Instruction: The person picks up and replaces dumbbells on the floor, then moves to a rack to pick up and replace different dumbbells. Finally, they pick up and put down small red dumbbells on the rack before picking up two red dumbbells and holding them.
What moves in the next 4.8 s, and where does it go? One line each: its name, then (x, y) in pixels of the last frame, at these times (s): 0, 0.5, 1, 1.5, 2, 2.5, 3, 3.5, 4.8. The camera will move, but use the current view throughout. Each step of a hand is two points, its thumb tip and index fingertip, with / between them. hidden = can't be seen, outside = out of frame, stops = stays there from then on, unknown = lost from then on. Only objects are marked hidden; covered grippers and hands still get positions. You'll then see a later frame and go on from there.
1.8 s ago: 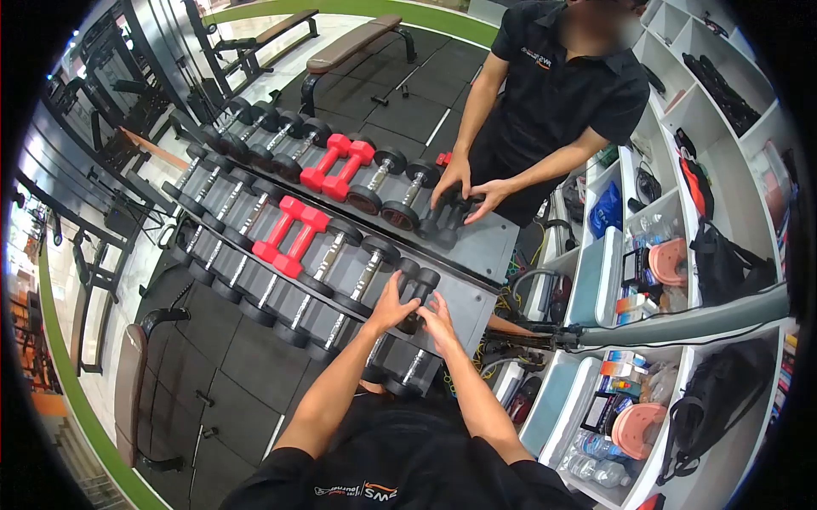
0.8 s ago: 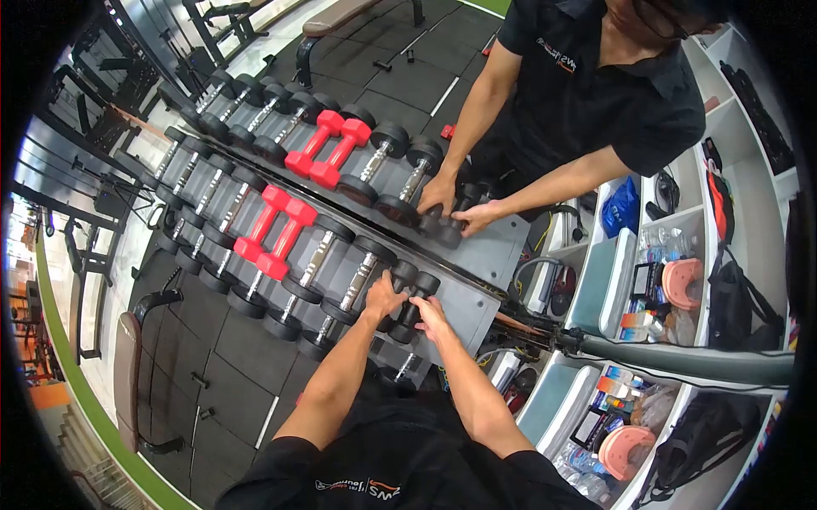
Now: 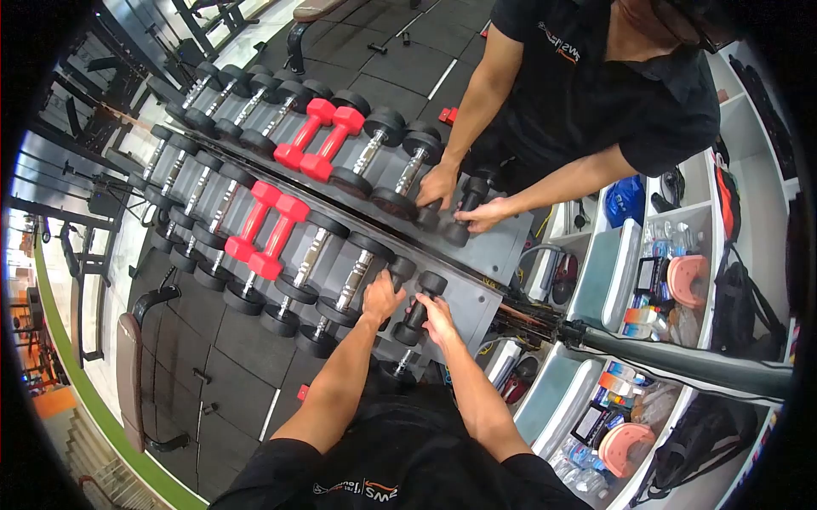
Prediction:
small black dumbbell: (389, 289) (388, 290) (389, 288) (389, 289) (392, 333) (365, 409) (328, 466) (289, 508) (211, 509)
small black dumbbell: (420, 309) (429, 314) (444, 322) (447, 323) (447, 324) (447, 334) (422, 373) (325, 451) (184, 470)
left hand: (403, 289)/(388, 278) (403, 290)/(387, 278) (403, 290)/(387, 278) (403, 289)/(389, 277) (408, 326)/(398, 321) (387, 399)/(376, 397) (338, 456)/(331, 457) (295, 503)/(289, 501) (206, 503)/(207, 504)
right hand: (418, 295)/(417, 296) (422, 291)/(424, 303) (433, 303)/(437, 313) (437, 306)/(442, 314) (435, 307)/(440, 314) (436, 318)/(442, 324) (402, 368)/(413, 371) (308, 451)/(318, 453) (185, 478)/(186, 473)

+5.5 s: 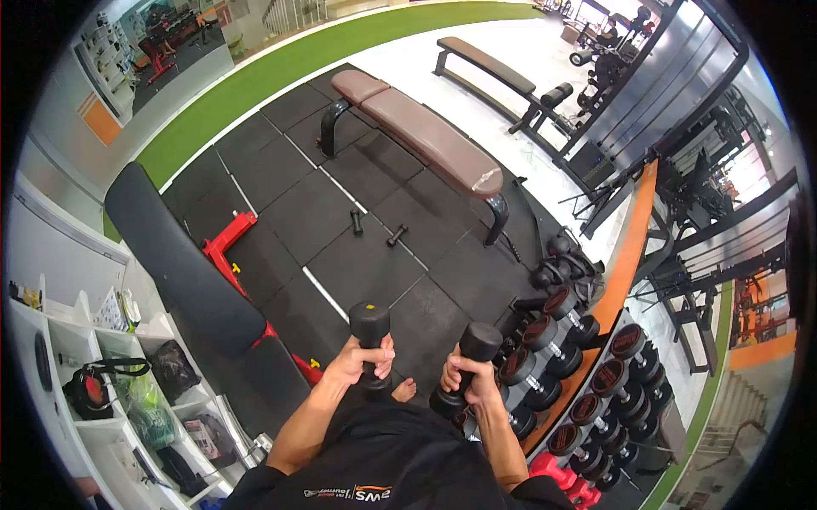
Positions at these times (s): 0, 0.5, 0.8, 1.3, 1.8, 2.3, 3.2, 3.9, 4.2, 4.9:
small black dumbbell: (373, 349) (330, 252) (322, 227) (356, 199) (391, 190) (340, 166) (327, 150) (357, 208) (362, 221) (369, 236)
small black dumbbell: (465, 370) (411, 241) (399, 204) (452, 172) (489, 160) (427, 128) (388, 124) (397, 196) (400, 218) (409, 251)
left hand: (391, 355)/(381, 348) (344, 256)/(337, 252) (335, 232)/(327, 228) (371, 200)/(362, 197) (409, 188)/(398, 186) (354, 161)/(346, 160) (339, 144)/(333, 145) (366, 203)/(363, 204) (370, 217)/(368, 217) (375, 234)/(370, 233)
right hand: (454, 360)/(460, 364) (411, 259)/(420, 264) (402, 232)/(414, 239) (449, 196)/(457, 204) (484, 179)/(490, 186) (434, 149)/(439, 157) (399, 155)/(403, 159) (403, 215)/(405, 218) (406, 232)/(406, 234) (413, 260)/(414, 262)

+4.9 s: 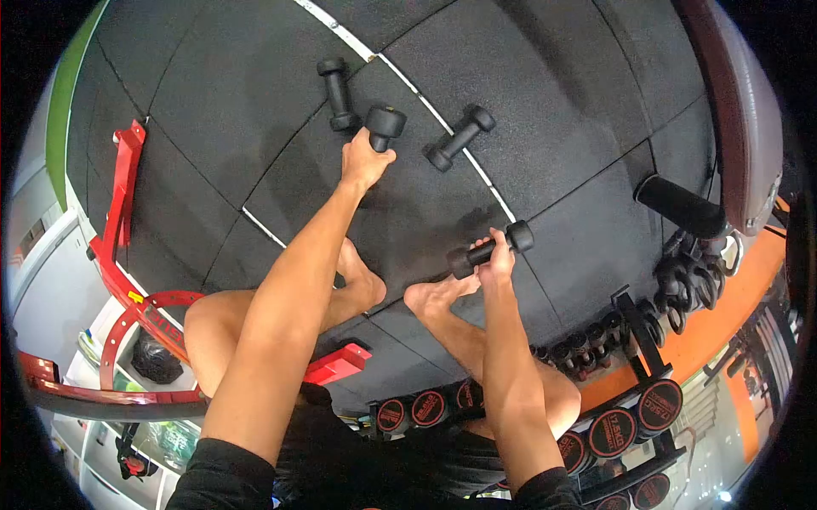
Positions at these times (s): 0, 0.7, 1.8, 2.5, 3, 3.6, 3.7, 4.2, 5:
small black dumbbell: (490, 250) (505, 230) (474, 184) (474, 184) (474, 184) (474, 184) (474, 184) (474, 184) hidden
left hand: (391, 153)/(376, 140) (397, 136)/(378, 119) (382, 206)/(349, 163) outside unknown
right hand: (492, 230)/(493, 233) (501, 217)/(497, 223) (543, 300)/(551, 291) (610, 499)/(625, 462) outside outside outside outside outside

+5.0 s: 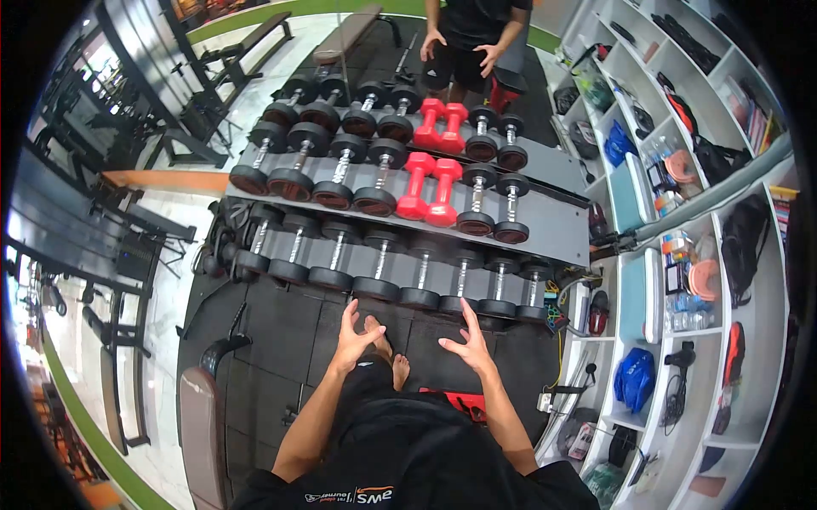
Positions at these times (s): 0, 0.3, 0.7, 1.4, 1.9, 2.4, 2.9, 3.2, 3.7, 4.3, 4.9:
left hand: (383, 330)/(357, 301) (406, 287)/(385, 256) (404, 258)/(391, 230) (463, 240)/(444, 214) (512, 229)/(484, 201) (518, 214)/(493, 185) (499, 216)/(486, 183) (498, 218)/(477, 187) (499, 214)/(477, 184) (499, 213)/(477, 182) (491, 190)/(487, 197)
right hand: (440, 344)/(464, 300) (453, 315)/(484, 280) (449, 291)/(484, 258) (499, 267)/(527, 234) (549, 266)/(564, 234) (550, 243)/(563, 211) (533, 217)/(546, 191) (516, 206)/(529, 185) (498, 202)/(516, 200) (502, 194)/(504, 202) (503, 196)/(504, 206)

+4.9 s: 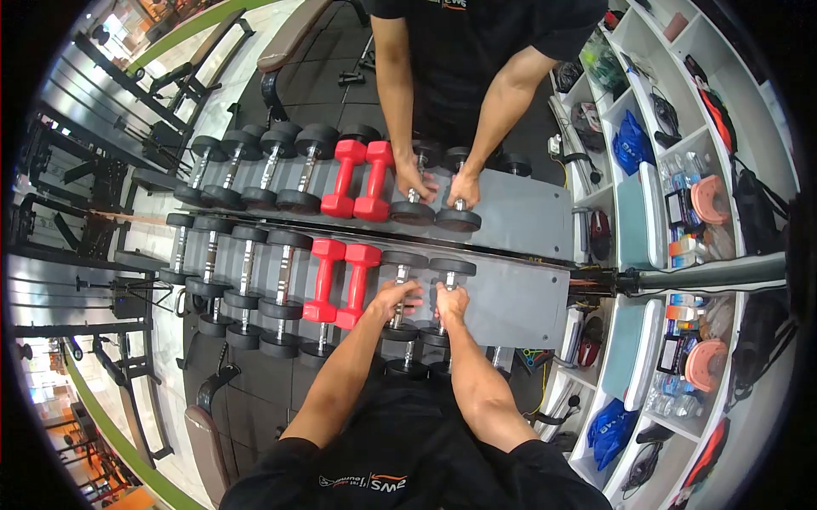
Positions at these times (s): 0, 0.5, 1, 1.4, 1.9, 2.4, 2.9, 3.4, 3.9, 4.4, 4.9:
round black dumbbell with chrome handle: (401, 295) (400, 296) (400, 296) (402, 295) (401, 294) (402, 295) (403, 294) (404, 295) (405, 297) (391, 331) (347, 396)
left hand: (417, 283)/(417, 285) (421, 277)/(411, 293) (414, 285)/(409, 291) (414, 285)/(409, 291) (414, 284)/(409, 291) (414, 285)/(409, 291) (413, 286)/(412, 293) (410, 288)/(411, 295) (415, 287)/(413, 293) (406, 314)/(393, 323) (359, 378)/(350, 388)
right hand: (440, 282)/(441, 293) (440, 282)/(441, 293) (440, 284)/(441, 295) (439, 286)/(440, 295) (440, 286)/(442, 295) (440, 285)/(441, 295) (439, 285)/(442, 293) (440, 288)/(443, 294) (442, 289)/(447, 295) (442, 288)/(446, 295) (438, 300)/(443, 306)

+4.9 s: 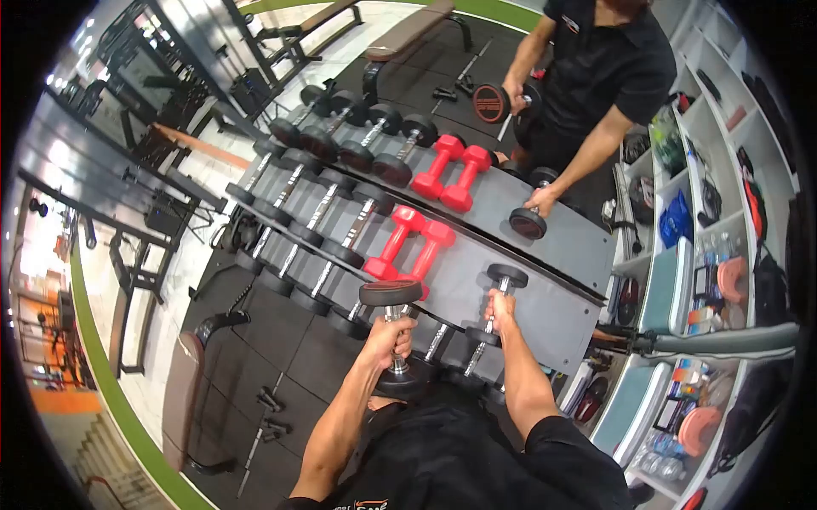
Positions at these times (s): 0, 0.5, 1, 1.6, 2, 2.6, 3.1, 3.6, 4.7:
round black dumbbell with chrome handle: (396, 338) (328, 399) (290, 470) outside outside (211, 487) (218, 485) (231, 494) (282, 443)
round black dumbbell with chrome handle: (495, 305) (453, 358) (341, 399) (224, 452) (208, 457) (182, 425) (196, 424) (204, 439) (264, 405)
left hand: (415, 323)/(403, 329) (339, 383)/(328, 395) (283, 455)/(287, 467) (241, 500)/outside (229, 503)/outside (203, 477)/(210, 486) (211, 478)/(216, 485) (225, 488)/(229, 493) (279, 441)/(279, 442)
right hand: (489, 292)/(493, 298) (436, 348)/(448, 355) (322, 397)/(329, 392) (219, 455)/(229, 456) (207, 461)/(211, 461) (190, 437)/(185, 433) (202, 433)/(200, 430) (211, 445)/(208, 444) (269, 411)/(268, 408)

